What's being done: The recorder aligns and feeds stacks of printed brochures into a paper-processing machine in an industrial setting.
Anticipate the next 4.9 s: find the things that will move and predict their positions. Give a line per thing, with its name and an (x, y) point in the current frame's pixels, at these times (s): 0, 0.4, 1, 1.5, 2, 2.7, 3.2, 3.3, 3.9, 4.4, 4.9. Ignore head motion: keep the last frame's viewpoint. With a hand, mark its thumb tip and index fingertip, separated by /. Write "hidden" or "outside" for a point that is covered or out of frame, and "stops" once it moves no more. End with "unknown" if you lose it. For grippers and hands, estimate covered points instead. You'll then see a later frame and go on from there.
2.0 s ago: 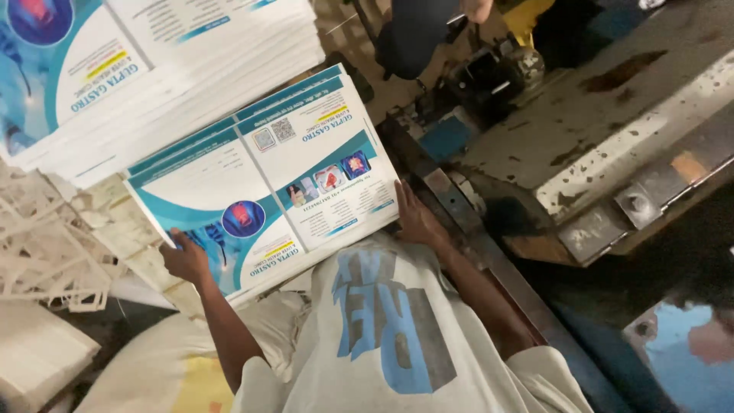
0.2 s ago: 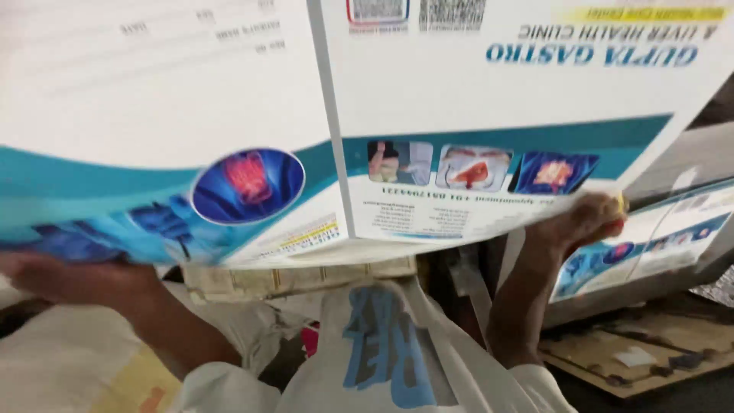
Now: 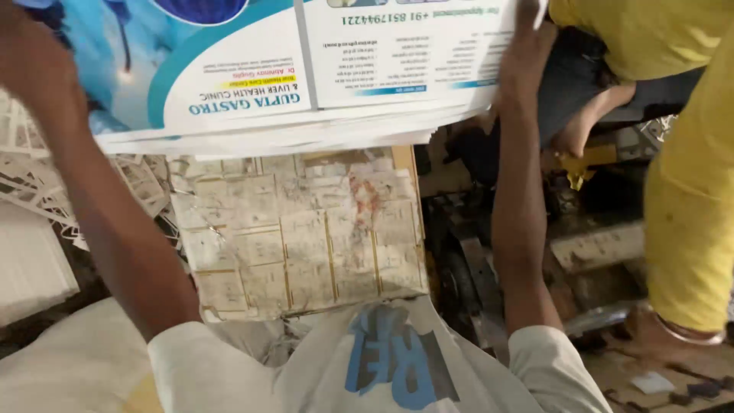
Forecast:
stack of printed brochures: (298, 40) (338, 5) (309, 2) stops
teal and white brochure sheet: hidden hidden hidden (692, 337) (373, 227) (335, 224) (319, 215) (319, 215) (319, 215) hidden hidden
teal and white brochure sheet: hidden hidden hidden hidden outside hidden hidden hidden (593, 303) (355, 257) (347, 240)
left hand: (63, 29)/outside (158, 13)/(150, 25) (471, 292)/(466, 285) (582, 338)/(564, 279) (308, 294)/(298, 277) (235, 211)/(237, 192) (401, 267)/(397, 260) (475, 308)/(476, 307) (542, 289)/(527, 271) (276, 293)/(263, 271) (269, 202)/(254, 191)
right hand: (531, 14)/(532, 11) (496, 30)/(492, 53) (508, 364)/(495, 341) (696, 358)/(726, 363) (493, 343)/(509, 327) (459, 305)/(458, 303) (467, 334)/(471, 334) (495, 394)/(502, 370) (569, 339)/(589, 330) (465, 350)/(477, 328) (457, 331)/(476, 313)

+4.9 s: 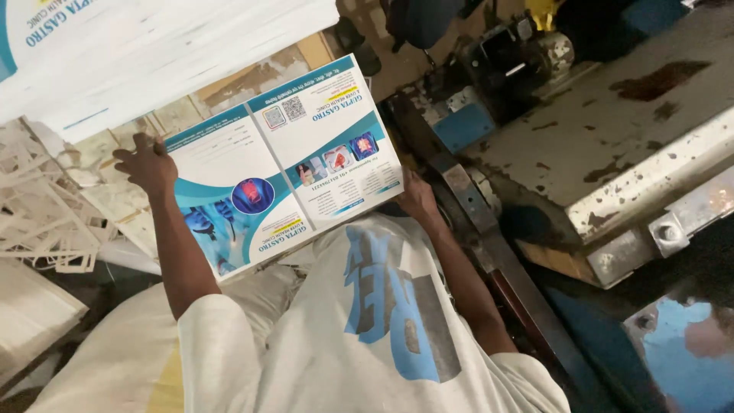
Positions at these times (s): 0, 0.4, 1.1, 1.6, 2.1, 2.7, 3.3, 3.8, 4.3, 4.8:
teal and white brochure sheet: hidden hidden (652, 124) (371, 182) (332, 191) (360, 189) (439, 215) hidden hidden hidden
teal and white brochure sheet: hidden hidden hidden (683, 130) hidden hidden (705, 195) (369, 208) (332, 197) (325, 203)
left hand: (164, 142)/(145, 137) (193, 136)/(168, 137) (514, 154)/(484, 113) (249, 218)/(227, 210) (244, 222)/(236, 221) (250, 206)/(203, 211) (554, 211)/(531, 165) (235, 259)/(222, 251) (226, 226)/(219, 218) (211, 228)/(206, 228)
right hand: (392, 191)/(401, 166) (429, 190)/(441, 159) (608, 127)/(634, 119) (450, 230)/(466, 199) (447, 211)/(452, 191) (462, 223)/(471, 202) (646, 184)/(667, 176) (461, 229)/(465, 213) (436, 208)/(444, 199) (436, 205)/(443, 209)

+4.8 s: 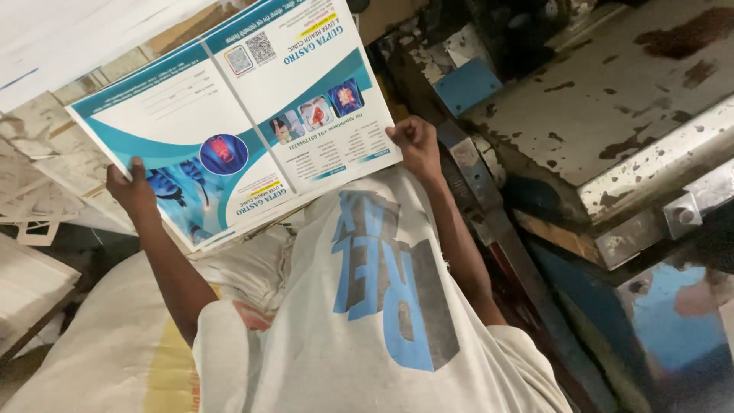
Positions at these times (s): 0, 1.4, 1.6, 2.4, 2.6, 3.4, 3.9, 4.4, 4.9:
teal and white brochure sheet: (250, 120) (253, 124) (261, 120) (291, 104) stops
left hand: (138, 158)/(134, 158) (105, 108)/(96, 96) (117, 98)/(106, 101) (341, 107)/(320, 93) (341, 104)/(320, 88) (236, 122)/(200, 145) (247, 140)/(216, 155) unknown
right hand: (388, 131)/(396, 135) (386, 149)/(392, 140) (395, 148)/(397, 133) (409, 125)/(413, 106) (416, 127)/(426, 96) (431, 141)/(439, 113) (423, 133)/(434, 112) (435, 146)/(448, 119) (539, 193)/(549, 174)

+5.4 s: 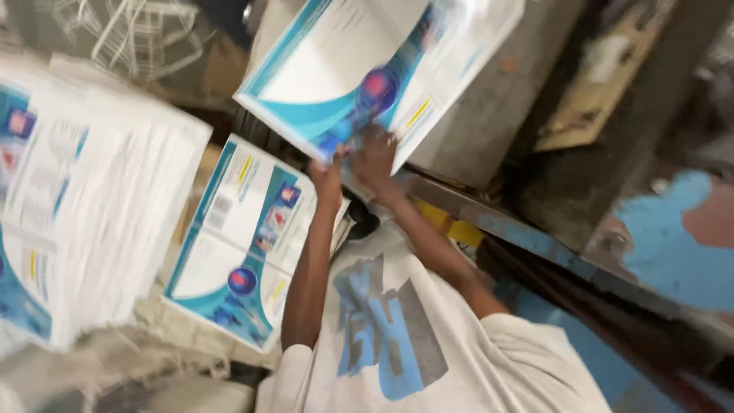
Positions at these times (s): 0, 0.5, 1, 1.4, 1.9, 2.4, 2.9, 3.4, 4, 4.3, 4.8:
teal and white brochure sheet: (384, 63) (218, 294) (210, 297) (226, 284) (229, 271) (229, 271) hidden hidden hidden hidden hidden
teal and white brochure sheet: hidden outside outside outside outside (322, 136) (248, 284) (241, 277) (258, 253) (258, 253) hidden
teal and white brochure sheet: hidden hidden hidden hidden hidden (422, 17) (422, 17) (441, 5) outside outside (255, 210)
left hand: (329, 160)/(315, 147) (227, 365)/(221, 367) (221, 341)/(211, 355) (215, 340)/(209, 357) (354, 196)/(353, 183) (260, 215)/(258, 214) (218, 354)/(213, 352) (171, 321)/(169, 323) (215, 259)/(219, 260) (356, 168)/(344, 154) (233, 298)/(226, 306)
right hand: (360, 137)/(370, 114) (343, 237)/(318, 215) (333, 230)/(320, 210) (340, 218)/(337, 201) (463, 114)/(470, 90) (328, 191)/(321, 167) (351, 230)/(329, 203) (335, 235)/(322, 203) (368, 211)/(363, 183) (508, 9)/outside (328, 217)/(313, 198)

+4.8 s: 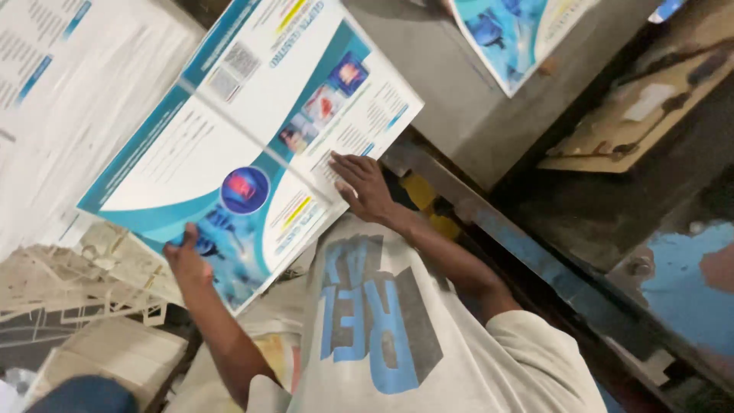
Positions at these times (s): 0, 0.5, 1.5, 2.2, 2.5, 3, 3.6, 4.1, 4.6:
teal and white brochure sheet: (262, 147) (220, 207) (305, 250) (305, 250) hidden hidden hidden hidden hidden
teal and white brochure sheet: (522, 32) hidden hidden (302, 177) (229, 231) (213, 220) (249, 221) (288, 198) hidden
teal and white brochure sheet: hidden hidden hidden (531, 65) (531, 65) hidden hidden (577, 64) (231, 224)
left hand: (198, 224)/(186, 228) (180, 261)/(177, 260) (256, 125)/(271, 98) (222, 239)/(212, 233) (179, 290)/(172, 288) (131, 225)/(104, 225) (147, 226)/(124, 233) (429, 143)/(407, 106) (173, 299)/(160, 293)
right hand: (338, 187)/(331, 163) (338, 198)/(337, 192) (372, 258)/(368, 253) (345, 221)/(343, 194) (356, 223)/(344, 190) (345, 220)/(329, 190) (380, 216)/(378, 189) (549, 95)/(578, 71) (364, 230)/(357, 198)

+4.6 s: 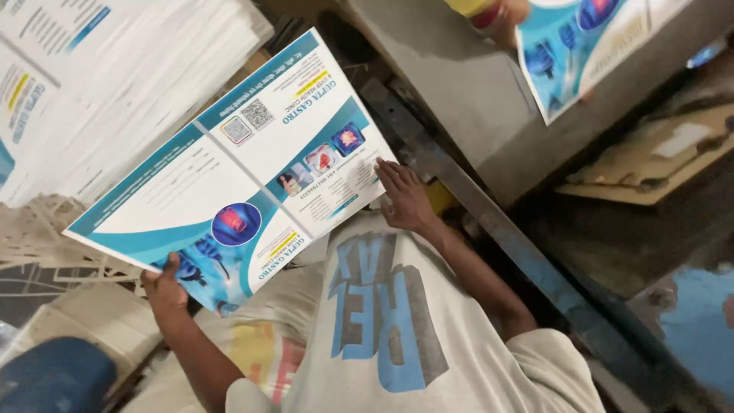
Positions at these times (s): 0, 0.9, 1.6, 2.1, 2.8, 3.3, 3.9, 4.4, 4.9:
teal and white brochure sheet: (247, 178) (271, 179) (296, 172) (296, 172) hidden hidden hidden hidden hidden
teal and white brochure sheet: (596, 40) (596, 40) (596, 40) (350, 125) (263, 179) (274, 179) (312, 192) (312, 192) hidden
teal and white brochure sheet: hidden hidden hidden (600, 35) hidden hidden (706, 87) (364, 124) (262, 191)
left hand: (179, 251)/(166, 244) (157, 177)/(161, 187) (416, 155)/(414, 140) (265, 177)/(249, 168) (199, 237)/(184, 234) (149, 180)/(151, 190) (393, 158)/(387, 141) (280, 201)/(269, 189) (202, 243)/(177, 242)
right hand: (379, 199)/(375, 166) (396, 178)/(393, 159) (687, 135)/(705, 113) (398, 171)/(400, 142) (387, 188)/(392, 174) (399, 184)/(398, 162) (707, 132)/outside (413, 189)/(418, 157) (375, 201)/(378, 179)

